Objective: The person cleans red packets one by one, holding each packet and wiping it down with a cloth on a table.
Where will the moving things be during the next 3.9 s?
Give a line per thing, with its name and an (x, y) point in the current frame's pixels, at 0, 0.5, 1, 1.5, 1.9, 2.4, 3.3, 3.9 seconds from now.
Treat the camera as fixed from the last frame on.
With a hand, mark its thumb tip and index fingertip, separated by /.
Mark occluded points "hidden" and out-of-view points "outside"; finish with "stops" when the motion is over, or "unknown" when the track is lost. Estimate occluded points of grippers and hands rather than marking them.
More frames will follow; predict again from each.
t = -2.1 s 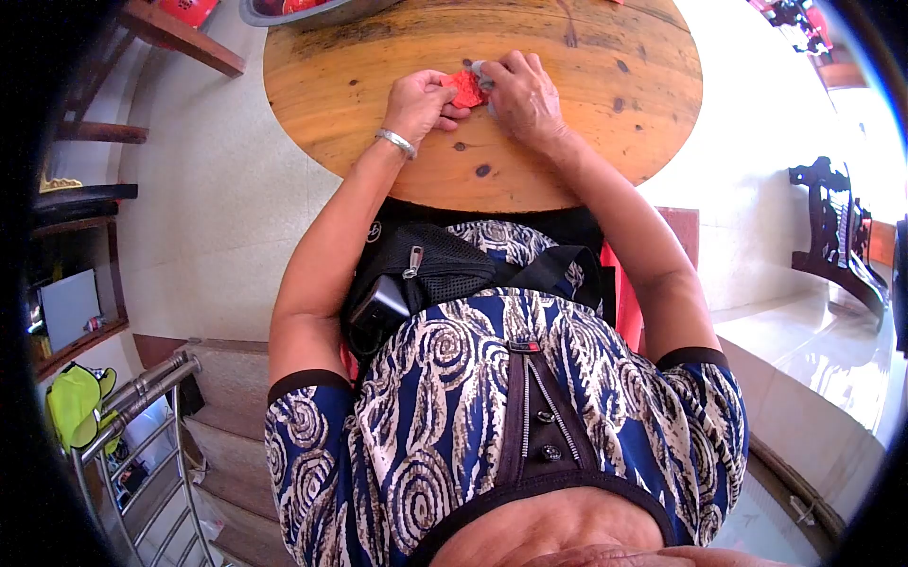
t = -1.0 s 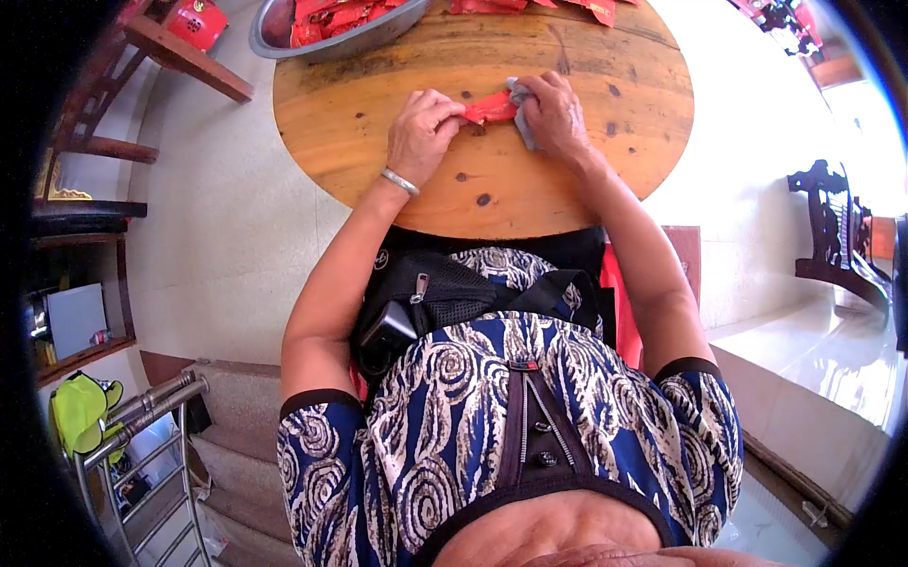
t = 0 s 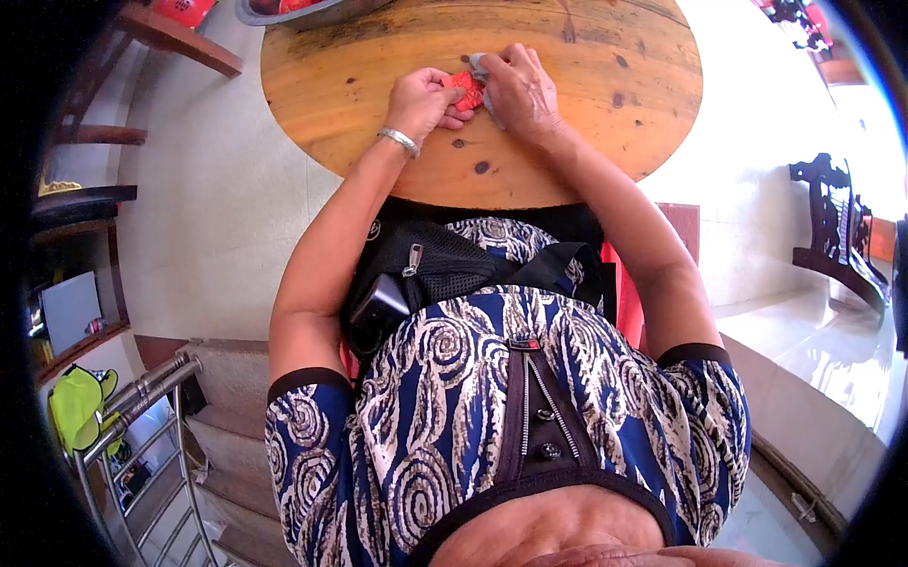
red packet: (465, 91) (486, 82) (458, 94) (463, 90) (490, 82) (461, 89) (463, 88) (487, 81)
gray cloth: (484, 82) (526, 72) (471, 91) (483, 87) (533, 82) (491, 111) (486, 95) (531, 73)
right hand: (490, 76)/(479, 62) (531, 57)/(526, 40) (475, 84)/(465, 69) (487, 74)/(478, 63) (540, 65)/(531, 51) (495, 89)/(481, 72) (490, 80)/(478, 61) (539, 59)/(530, 47)

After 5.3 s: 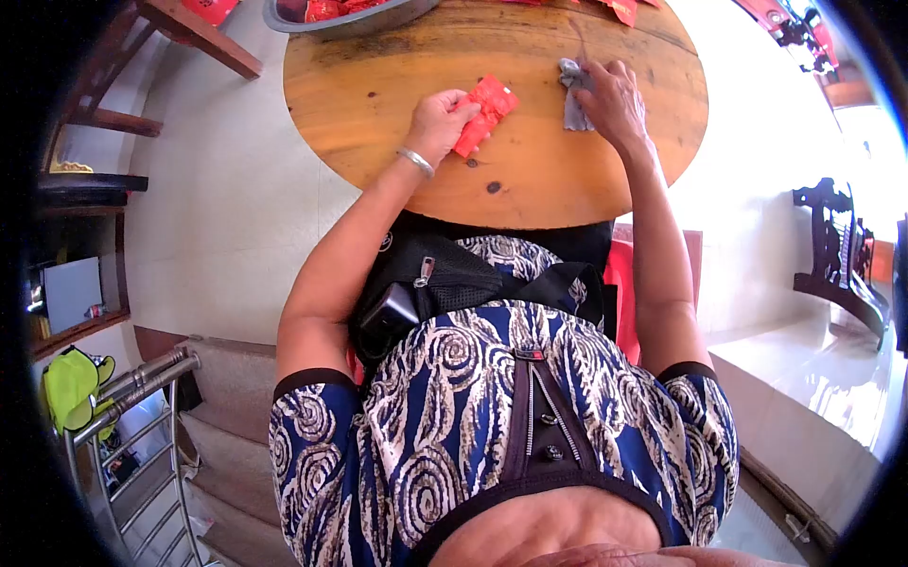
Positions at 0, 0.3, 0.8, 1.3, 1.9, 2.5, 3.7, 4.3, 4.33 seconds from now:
red packet: (484, 113) (482, 116) (472, 129) (480, 120) (478, 120) (467, 135) (475, 120) (467, 135) (468, 135)
gray cloth: (575, 95) (548, 92) (492, 108) (535, 107) (536, 140) (483, 114) (516, 138) (484, 115) (485, 115)
right hand: (585, 85)/(585, 67) (562, 83)/(552, 61) (504, 96)/(488, 80) (548, 92)/(533, 73) (542, 121)/(517, 110) (496, 109)/(478, 98) (514, 119)/(501, 99) (495, 109)/(474, 92) (496, 107)/(476, 91)

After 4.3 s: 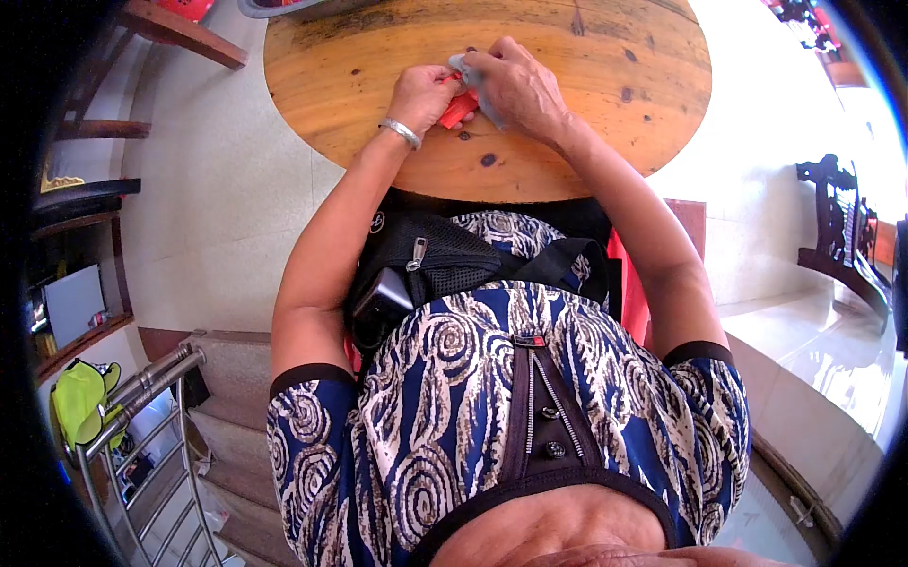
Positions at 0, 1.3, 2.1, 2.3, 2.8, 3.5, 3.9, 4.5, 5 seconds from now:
red packet: (458, 108) (465, 93) (465, 95) (463, 96) (466, 92) (466, 93) (466, 94) (458, 104) (473, 88)
gray cloth: (475, 85) (497, 98) (496, 89) (493, 90) (518, 109) (504, 89) (495, 94) (485, 94) (514, 82)
right hand: (486, 77)/(465, 61) (504, 79)/(487, 62) (508, 69)/(486, 50) (502, 71)/(482, 55) (519, 84)/(500, 75) (512, 71)/(489, 54) (495, 74)/(478, 60) (490, 80)/(471, 60) (523, 68)/(509, 52)

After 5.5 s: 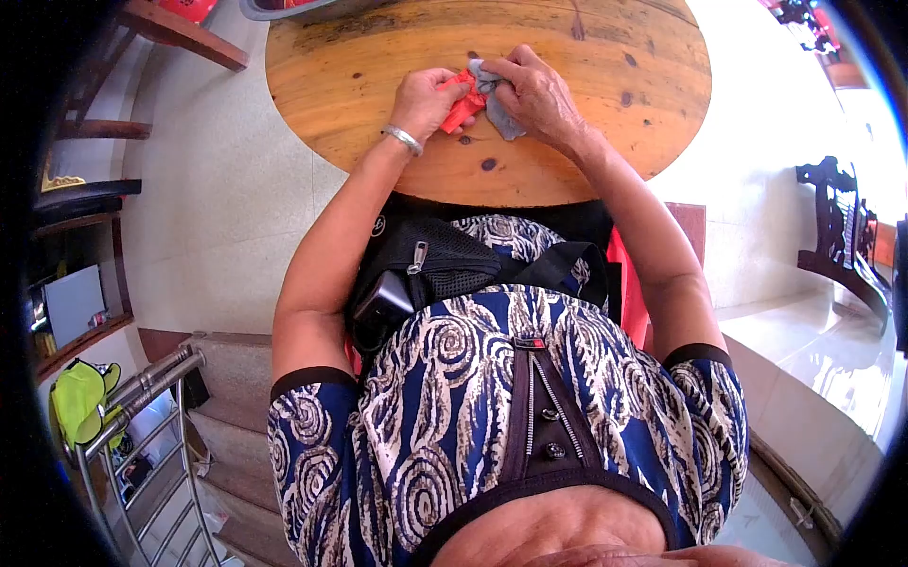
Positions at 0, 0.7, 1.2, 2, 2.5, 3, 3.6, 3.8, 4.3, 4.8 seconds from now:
red packet: (463, 102) (459, 57) (475, 78) (479, 76) (465, 85) (471, 79) (457, 84) (457, 84) (469, 80) (462, 75)
gray cloth: (494, 99) (533, 69) (513, 81) (522, 90) (485, 84) (499, 85) (482, 92) (482, 90) (503, 87) (489, 99)
left hand: (469, 81)/(469, 85) (450, 64)/(447, 53) (474, 94)/(475, 73) (482, 97)/(458, 61) (477, 94)/(466, 61) (484, 92)/(463, 63) (475, 87)/(465, 65) (471, 84)/(461, 65) stops
right hand: (504, 84)/(488, 66) (544, 55)/(537, 35) (525, 69)/(508, 48) (526, 75)/(515, 59) (493, 76)/(474, 63) (505, 71)/(486, 57) (495, 85)/(472, 70) (490, 81)/(472, 68) (507, 74)/(493, 59) (495, 83)/(484, 65)

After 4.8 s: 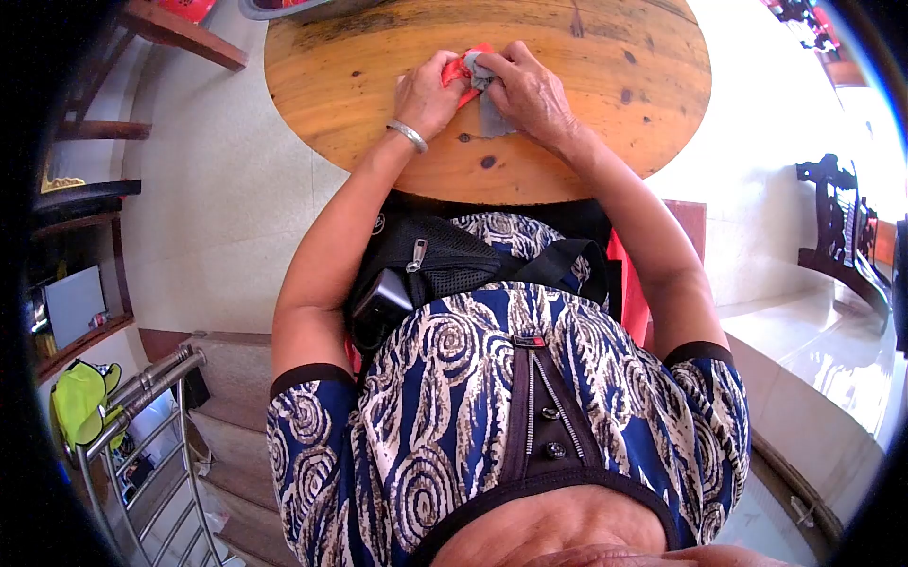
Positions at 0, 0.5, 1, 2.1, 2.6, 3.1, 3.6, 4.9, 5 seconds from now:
red packet: (461, 72) (466, 71) (472, 69) (473, 72) (460, 82) (469, 73) (460, 80) (495, 90) (487, 91)
gray cloth: (488, 96) (499, 92) (524, 104) (520, 113) (471, 78) (500, 81) (478, 81) (538, 103) (538, 103)
left hand: (467, 78)/(458, 60) (468, 78)/(455, 62) (469, 78)/(457, 63) (467, 78)/(457, 65) (464, 74)/(457, 64) (470, 75)/(457, 63) (466, 74)/(456, 63) (481, 81)/(481, 82) (486, 83)/(490, 80)
right hand: (494, 80)/(483, 62) (507, 74)/(493, 58) (523, 80)/(504, 69) (517, 87)/(506, 73) (482, 80)/(464, 67) (506, 67)/(494, 51) (485, 79)/(471, 67) (517, 70)/(510, 66) (507, 72)/(498, 68)

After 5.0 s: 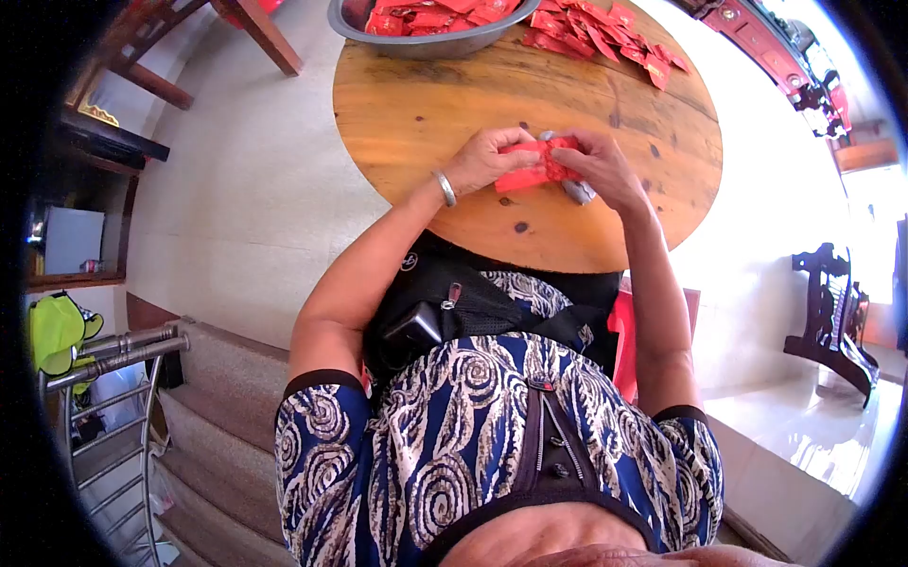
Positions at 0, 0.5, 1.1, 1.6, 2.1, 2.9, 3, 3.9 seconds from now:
red packet: (535, 164) (512, 138) (507, 166) (519, 152) (511, 156) stops
gray cloth: (575, 184) (566, 162) (529, 159) (559, 164) (541, 172) (536, 157) stops
left hand: (537, 157)/(539, 155) (511, 131)/(511, 130) (521, 151)/(520, 152) stops
right hand: (556, 152)/(548, 146) (572, 159)/(570, 137) (541, 151)/(528, 131) (569, 154)/(562, 137) (551, 156)/(543, 139) (545, 147)/(534, 130) (545, 148)/(536, 134) (546, 152)/(538, 137)

